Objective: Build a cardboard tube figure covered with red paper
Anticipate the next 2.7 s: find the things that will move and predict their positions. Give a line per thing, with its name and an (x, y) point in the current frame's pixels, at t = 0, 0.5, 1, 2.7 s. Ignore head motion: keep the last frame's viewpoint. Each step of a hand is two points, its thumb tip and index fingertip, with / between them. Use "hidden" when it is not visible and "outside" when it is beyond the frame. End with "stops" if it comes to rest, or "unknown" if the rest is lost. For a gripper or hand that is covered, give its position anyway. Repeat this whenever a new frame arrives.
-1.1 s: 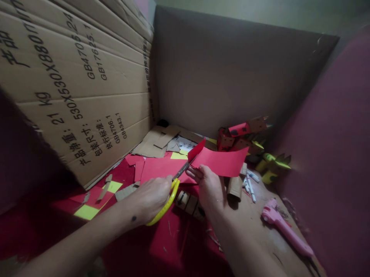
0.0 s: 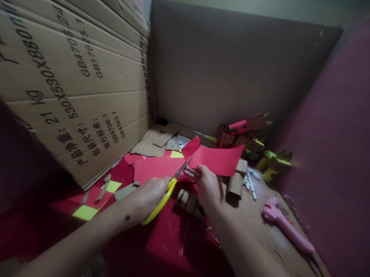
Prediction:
right hand: (197, 167)/(197, 167) (197, 167)/(196, 168) (195, 167)/(196, 169) (193, 170)/(188, 171)

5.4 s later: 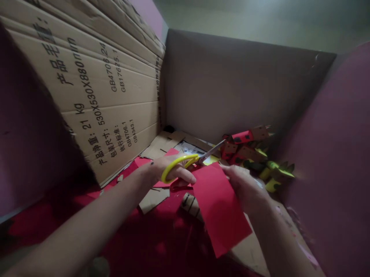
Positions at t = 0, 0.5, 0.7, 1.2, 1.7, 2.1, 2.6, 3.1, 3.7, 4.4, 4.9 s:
scissors with red and yellow handles: (194, 160) (182, 186) (179, 193) (165, 164) (161, 165) stops
red paper sheet: (220, 206) (219, 195) (220, 191) (231, 189) (225, 189) (197, 160) (203, 163) (204, 191) (199, 201) (192, 192) (198, 182)
cardboard tube with black markings: (191, 205) (191, 205) (191, 205) (191, 205) (191, 205) (191, 205) (222, 190) (226, 188) (232, 185) (235, 183) (233, 181)
left hand: (190, 169)/(193, 160) (182, 190)/(181, 202) (179, 198)/(179, 206) (167, 167)/(166, 163) (221, 189)/(212, 193) (194, 162)/(192, 163) (199, 169)/(200, 168) (202, 184)/(206, 183) (207, 180)/(213, 170) (205, 176)/(209, 172) (199, 165)/(205, 164)
right hand: (228, 165)/(213, 167) (235, 172)/(231, 168) (236, 173)/(234, 168) (242, 171)/(244, 169) (237, 173)/(237, 170) (199, 220)/(203, 186) (214, 197)/(214, 186) unknown

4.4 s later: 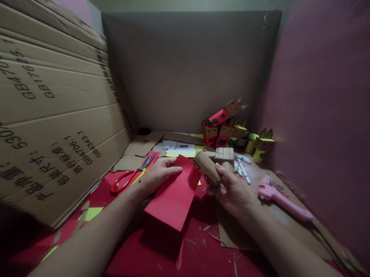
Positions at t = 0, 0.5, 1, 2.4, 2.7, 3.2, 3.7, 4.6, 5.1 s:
red paper sheet: (175, 193) (180, 179) (197, 169) (197, 203) (191, 191) (195, 195) (196, 199) (198, 202) (198, 202)
cardboard tube with black markings: (208, 168) (207, 166) (208, 178) (210, 175) (200, 161) (202, 163) (200, 162) (202, 165) (202, 166)
pink glue gun: (282, 199) (282, 199) (282, 199) (282, 199) (282, 199) (274, 190) (248, 178) (232, 187) (231, 188)
left hand: (185, 170)/(190, 165) (177, 160)/(183, 157) (193, 185)/(205, 167) (195, 192)/(201, 196) (188, 180)/(194, 180) (193, 181)/(195, 184) (196, 186)/(201, 192) (196, 190)/(202, 196) (193, 192)/(203, 196)
right hand: (214, 165)/(210, 165) (214, 164)/(208, 164) (212, 167)/(203, 162) (214, 165)/(205, 175) (258, 166)/(252, 160) (279, 198)/(272, 187) (240, 190)/(226, 173) (214, 193)/(205, 175) (219, 194)/(211, 178)

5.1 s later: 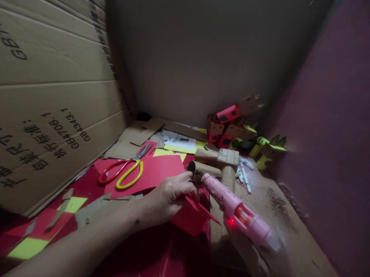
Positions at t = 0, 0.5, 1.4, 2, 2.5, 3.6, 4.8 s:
red paper sheet: (193, 213) (193, 213) (193, 209) (191, 207) (192, 207) (190, 202) (190, 203)
cardboard tube with black markings: (204, 172) (203, 171) (203, 168) (202, 166) (202, 167) (201, 163) (207, 162)
pink glue gun: (238, 210) (247, 210) (255, 207) (259, 206) (261, 205) (277, 205) (293, 223)
left hand: (189, 199)/(200, 208) (188, 197)/(198, 205) (192, 192)/(196, 200) (192, 189)/(195, 197) (192, 189)/(195, 195) (192, 184)/(192, 188) (195, 180)/(189, 169)
right hand: (218, 206)/(211, 186) (233, 223)/(224, 187) unknown

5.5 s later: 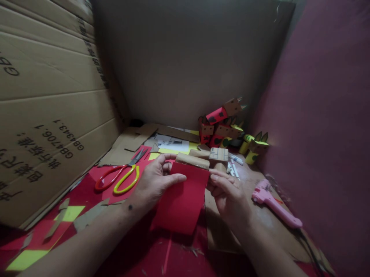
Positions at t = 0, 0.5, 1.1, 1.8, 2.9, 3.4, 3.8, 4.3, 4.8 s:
red paper sheet: (183, 197) (182, 197) (183, 200) (183, 205) (184, 204) (186, 202) (186, 204) (184, 202) (175, 170)
cardboard tube with black markings: (193, 162) (193, 162) (195, 162) (196, 162) (195, 163) (192, 163) (190, 164) (185, 162) (175, 149)
left hand: (188, 175)/(180, 159) (188, 175)/(182, 161) (184, 167)/(182, 166) (183, 169)/(182, 170) (182, 167)/(176, 178) (186, 170)/(184, 169) (186, 172)/(186, 172) (184, 170)/(189, 159) (171, 161)/(172, 157)
right hand: (212, 177)/(207, 171) (203, 178)/(203, 173) (205, 175)/(204, 173) (206, 175)/(207, 172) (206, 175)/(206, 174) (203, 173)/(205, 172) (199, 173)/(200, 173) (195, 170)/(197, 169) (184, 156)/(184, 154)

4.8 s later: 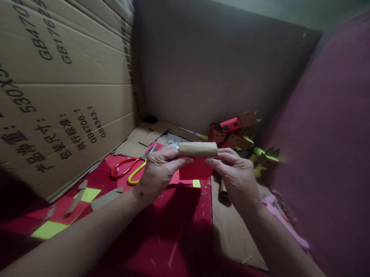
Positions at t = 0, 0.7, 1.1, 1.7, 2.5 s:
red paper sheet: (195, 169) (202, 169) (200, 144) (207, 148) (204, 153)
cardboard tube with black markings: (198, 149) (202, 157) (202, 159) (205, 165) (204, 172)
left hand: (192, 160)/(193, 156) (198, 164)/(199, 161) (200, 166)/(201, 166) (202, 176)/(207, 166) (196, 162)/(187, 155)
right hand: (207, 157)/(206, 155) (208, 167)/(208, 164) (210, 168)/(210, 171) (214, 175)/(217, 181) (212, 181)/(215, 187)

